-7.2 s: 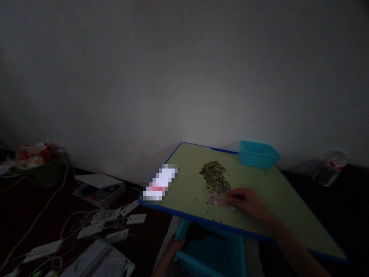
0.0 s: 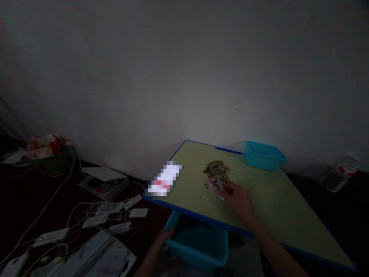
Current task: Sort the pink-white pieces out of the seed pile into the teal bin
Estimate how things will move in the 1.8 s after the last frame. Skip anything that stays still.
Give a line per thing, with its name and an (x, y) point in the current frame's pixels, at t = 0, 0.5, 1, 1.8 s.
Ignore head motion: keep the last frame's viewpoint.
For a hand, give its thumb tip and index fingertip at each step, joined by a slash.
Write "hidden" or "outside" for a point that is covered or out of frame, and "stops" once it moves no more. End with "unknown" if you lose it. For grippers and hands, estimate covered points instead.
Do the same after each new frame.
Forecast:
pink-white plastic card: (216, 189) (214, 188) (206, 205) (209, 210)
right hand: (223, 188)/(221, 191) (224, 189)/(220, 193) (217, 201)/(212, 206) (220, 208)/(214, 210)

